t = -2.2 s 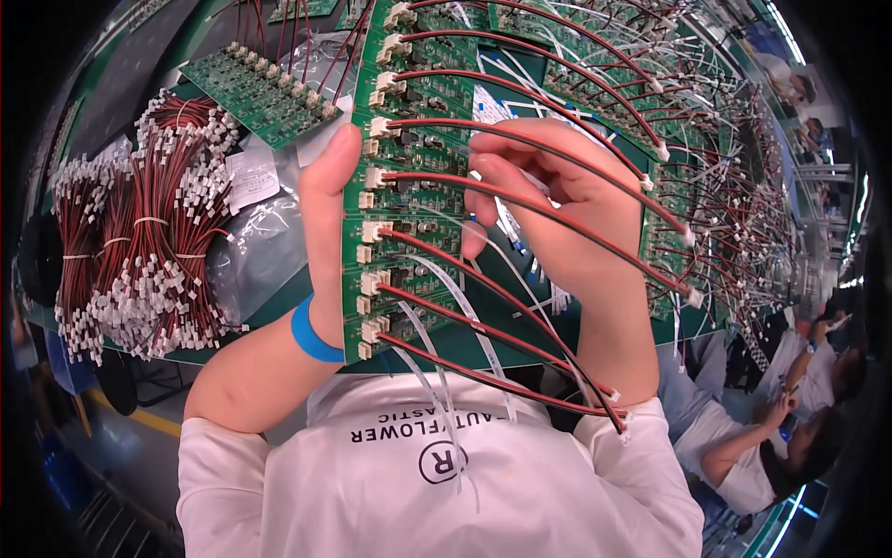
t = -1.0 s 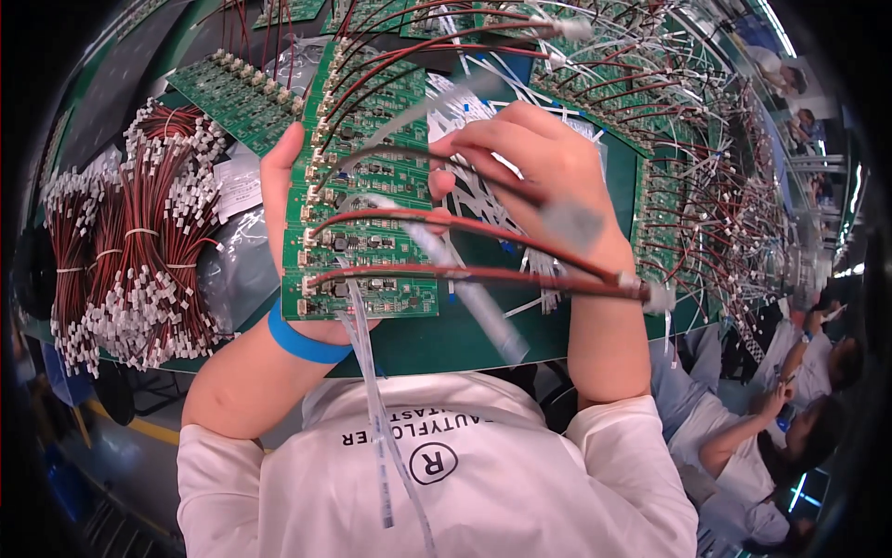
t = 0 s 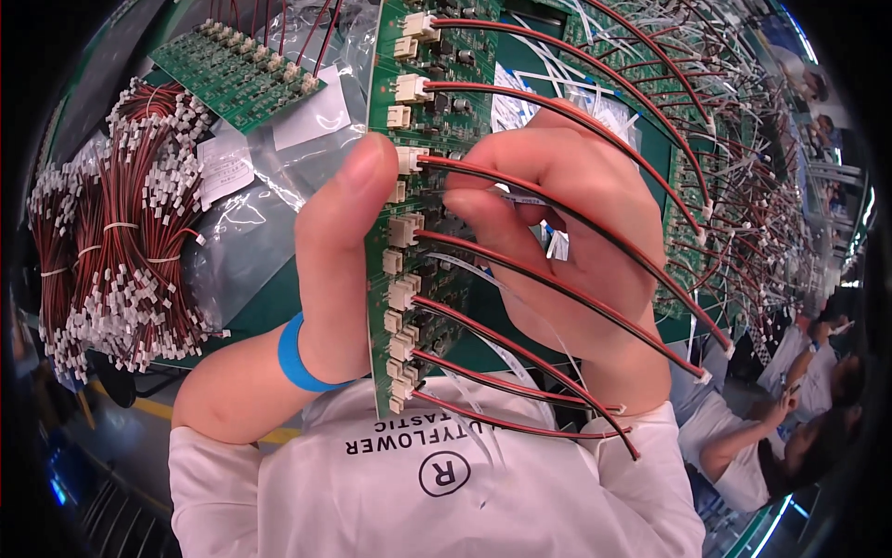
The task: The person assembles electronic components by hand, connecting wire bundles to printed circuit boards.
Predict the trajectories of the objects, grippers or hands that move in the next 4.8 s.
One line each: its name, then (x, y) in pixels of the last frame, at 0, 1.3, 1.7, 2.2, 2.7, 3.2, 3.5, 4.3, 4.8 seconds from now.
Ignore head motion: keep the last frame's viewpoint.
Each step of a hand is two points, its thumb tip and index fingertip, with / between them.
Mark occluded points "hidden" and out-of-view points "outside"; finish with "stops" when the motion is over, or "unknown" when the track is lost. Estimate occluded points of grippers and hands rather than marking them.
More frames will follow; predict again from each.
long green circuit board with red wires: (425, 202) (400, 171) (414, 129) (391, 160) (396, 175) (431, 176) (391, 170) (430, 154) (431, 148)
white ribbon cable with blue tips: (519, 197) hidden hidden hidden hidden hidden hidden (412, 380) (413, 354)
white ribbon cable with blue tips: hidden hidden hidden hidden hidden (576, 30) (577, 27) (622, 87) (660, 154)
left hand: (309, 125)/(473, 139) (352, 139)/(470, 154) (385, 118)/(484, 136) (342, 102)/(472, 94) (335, 99)/(486, 93) (345, 110)/(504, 88) (277, 119)/(483, 63) (263, 210)/(518, 115) (294, 107)/(522, 92)
right hand: (453, 198)/(474, 179) (439, 208)/(439, 184) (446, 190)/(447, 150) (533, 92)/(557, 84) (525, 89)/(525, 83) (557, 33)/(566, 37) (561, 38)/(570, 46) (610, 143)/(555, 138) (665, 160)/(651, 136)

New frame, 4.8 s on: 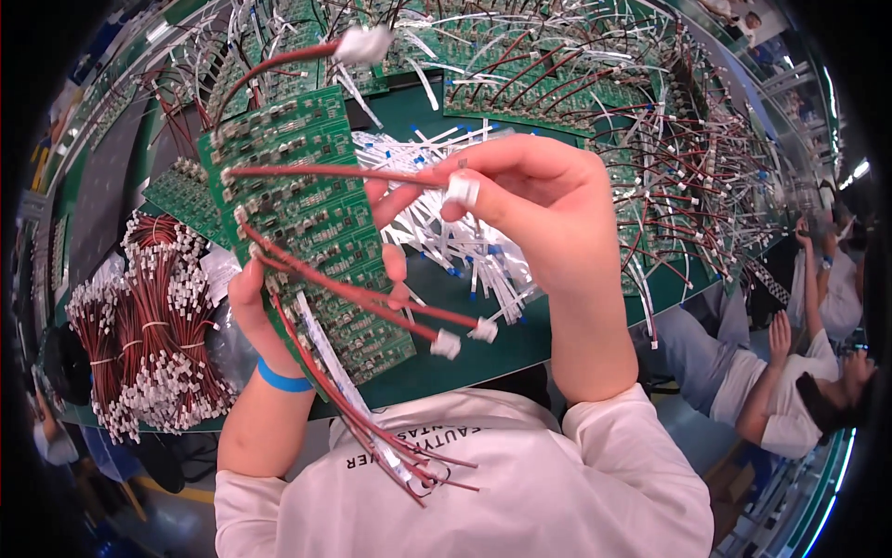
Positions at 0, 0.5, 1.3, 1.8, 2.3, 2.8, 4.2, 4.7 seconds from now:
long green circuit board with red wires: (314, 244) (324, 257) (323, 264) (334, 263) (349, 271) (348, 274) (322, 261) (308, 265)
white ribbon cable with blue tips: (334, 365) (377, 366) (402, 343) (422, 331) (434, 332) (431, 328) (400, 313) (395, 329)
white ribbon cable with blue tips: (453, 181) (433, 181) (423, 192) (425, 215) (410, 253) (413, 255) (389, 273) (376, 258)
left hand: (234, 251)/(376, 175) (258, 240)/(381, 179) (253, 226)/(368, 183) (246, 224)/(374, 190) (278, 213)/(384, 210) (282, 218)/(371, 217) (279, 212)/(348, 200) (259, 213)/(331, 196)
right hand: (456, 184)/(443, 171) (440, 187)/(421, 170) (438, 205)/(418, 178) (410, 217)/(413, 208) (373, 259)/(365, 241) (378, 259)/(366, 239) (443, 218)/(438, 177) (425, 165)/(438, 149)

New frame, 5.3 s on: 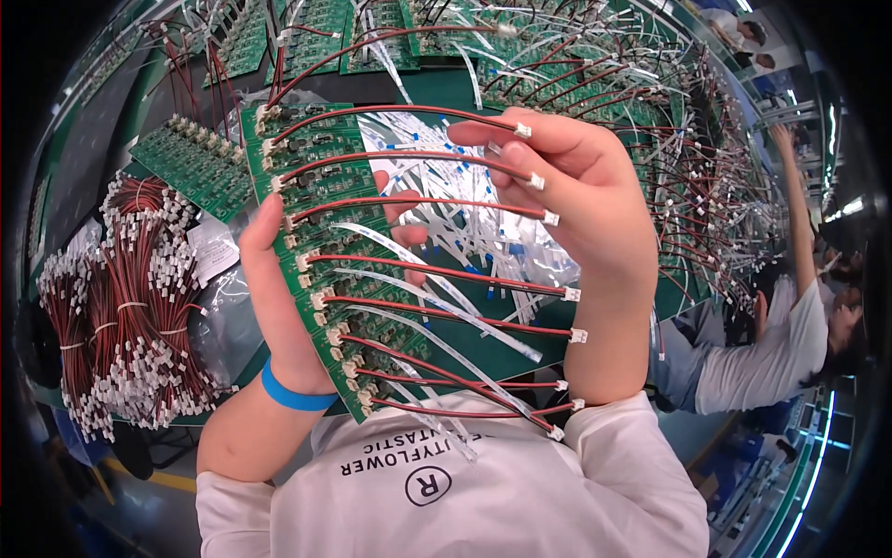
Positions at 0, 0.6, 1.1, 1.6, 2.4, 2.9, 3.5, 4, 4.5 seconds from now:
long green circuit board with red wires: (339, 251) (351, 242) (353, 243) (374, 254) (399, 271) (395, 275) (392, 272) stops
white ribbon cable with blue tips: (453, 356) (443, 374) (451, 384) (443, 361) (462, 344) (457, 356) (451, 358) stops
white ribbon cable with blue tips: (439, 279) (432, 321) (439, 327) (454, 316) (463, 302) (464, 324) (451, 300) stops
white ribbon cable with blue tips: (495, 151) (451, 171) hidden hidden (444, 221) stops
left hand: (271, 191)/(385, 172) (272, 196)/(406, 168) (272, 188)/(401, 166) (322, 200)/(423, 200) (334, 193)/(436, 225) (326, 195)/(433, 218) (320, 209)/(422, 222) (318, 209)/(424, 223) (322, 205)/(428, 218)
right hand: (497, 163)/(464, 133) (460, 172)/(453, 163) (458, 181)/(444, 164) (427, 215)/(426, 199) (426, 230)/(422, 215) (426, 234)/(428, 227) stops

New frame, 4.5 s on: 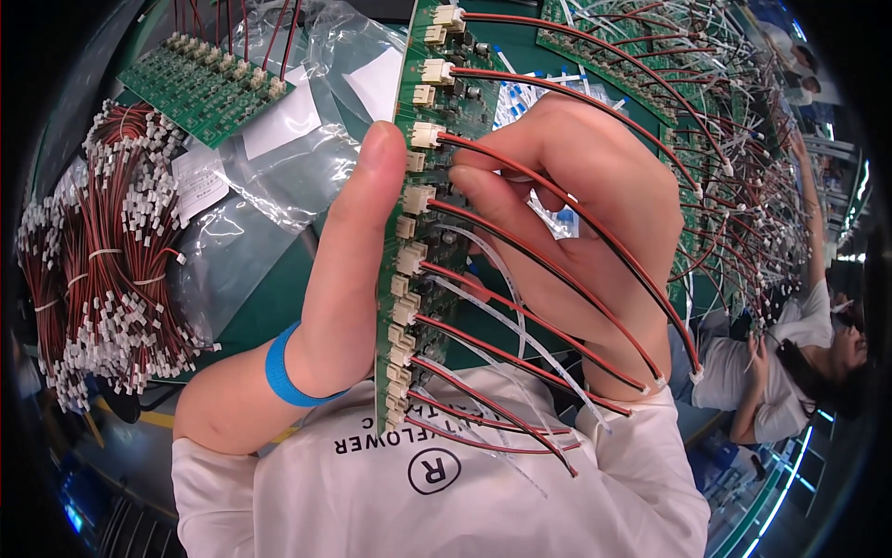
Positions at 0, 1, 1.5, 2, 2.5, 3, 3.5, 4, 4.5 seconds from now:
long green circuit board with red wires: (425, 226) (421, 230) (382, 191) (307, 200) (311, 198) (337, 190) (439, 231) (381, 214) (371, 209)
white ribbon cable with blue tips: (495, 367) hidden hidden (455, 280) (458, 311) (453, 352) (451, 359) (449, 366) (466, 371)
white ribbon cable with blue tips: (509, 286) (489, 259) (481, 249) (465, 259) (445, 271) (420, 287) (499, 303) (444, 327) (446, 306)
white ribbon cable with blue tips: (509, 173) (488, 203) (481, 214) (417, 202) (431, 202) (502, 177) (588, 280) (549, 228) (535, 193)
white ribbon cable with blue tips: hidden hidden hidden hidden (568, 75) (558, 106) (562, 161) (545, 120) (521, 118)
left hand: (339, 124)/(491, 161) (399, 119)/(503, 185) (304, 97)/(438, 118) (201, 128)/(321, 70) (204, 124)/(341, 62) (216, 117)/(435, 66) (334, 112)/(511, 142) (266, 105)/(456, 104) (255, 110)/(427, 93)
right hand: (475, 177)/(485, 168) (473, 202)/(483, 172) (503, 177)/(495, 115) (492, 118)/(528, 97) (581, 34)/(576, 36) (574, 112)/(533, 78) (527, 166)/(529, 134) (533, 123)/(533, 128) (520, 136)/(517, 134)

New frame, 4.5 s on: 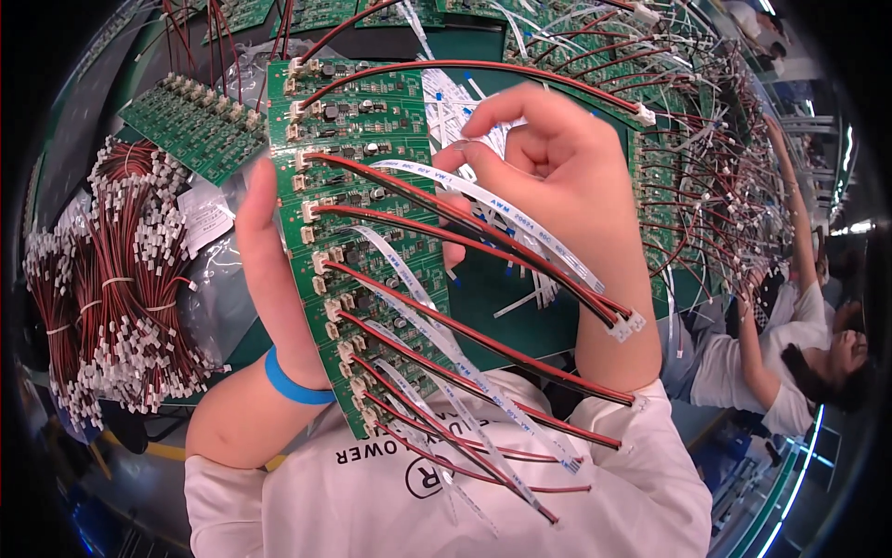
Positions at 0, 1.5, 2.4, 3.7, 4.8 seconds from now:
long green circuit board with red wires: (362, 234) (417, 262) (365, 246) (344, 217) (393, 223)
white ribbon cable with blue tips: (432, 314) (495, 308) hidden hidden hidden
white ribbon cable with blue tips: (502, 209) (526, 294) hidden (409, 303) (422, 300)
white ribbon cable with blue tips: (488, 144) (486, 176) hidden (484, 159) (572, 265)
white ribbon cable with blue tips: hidden hidden (517, 85) (495, 110) (541, 138)
left hand: (260, 153)/(404, 129) (367, 161)/(454, 188) (316, 151)/(401, 155) (243, 201)/(418, 110) (294, 198)/(451, 137)
right hand: (489, 160)/(486, 158) (452, 170)/(458, 150) (503, 97)/(508, 94) (500, 120)/(507, 106) (557, 128)/(540, 115)

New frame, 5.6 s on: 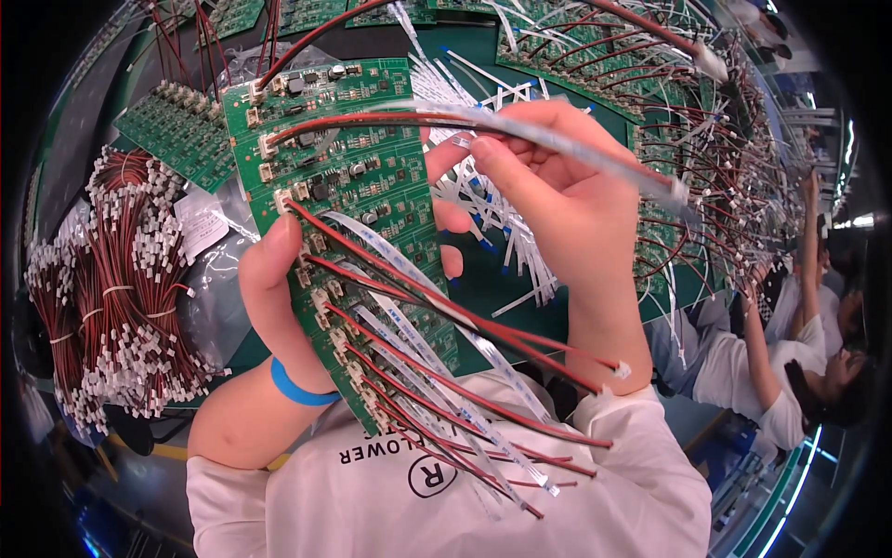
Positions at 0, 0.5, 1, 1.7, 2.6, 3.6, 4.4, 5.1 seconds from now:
long green circuit board with red wires: (355, 237) (371, 249) (427, 263) (430, 267) (434, 283) (392, 277) (380, 273) (685, 50)
white ribbon cable with blue tips: (432, 293) (495, 292) (538, 351) (537, 352) (517, 309) hidden hidden hidden
white ribbon cable with blue tips: (544, 137) (510, 125) (586, 253) (590, 269) (588, 281) hidden hidden hidden
white ribbon cable with blue tips: (471, 142) (504, 133) (542, 175) (546, 185) (536, 186) (575, 213) hidden hidden
left hand: (262, 205)/(411, 131) (279, 170)/(429, 142) (368, 213)/(489, 229) (392, 219)/(489, 232) (422, 215)/(468, 200) (376, 190)/(438, 210) (252, 150)/(441, 89) unknown
right hand: (486, 151)/(488, 133) (499, 150)/(492, 130) (484, 170)/(499, 153) (489, 172)/(503, 160) (496, 184)/(504, 169) (457, 170)/(465, 150) (526, 311)/(507, 278) (792, 165)/(750, 114)

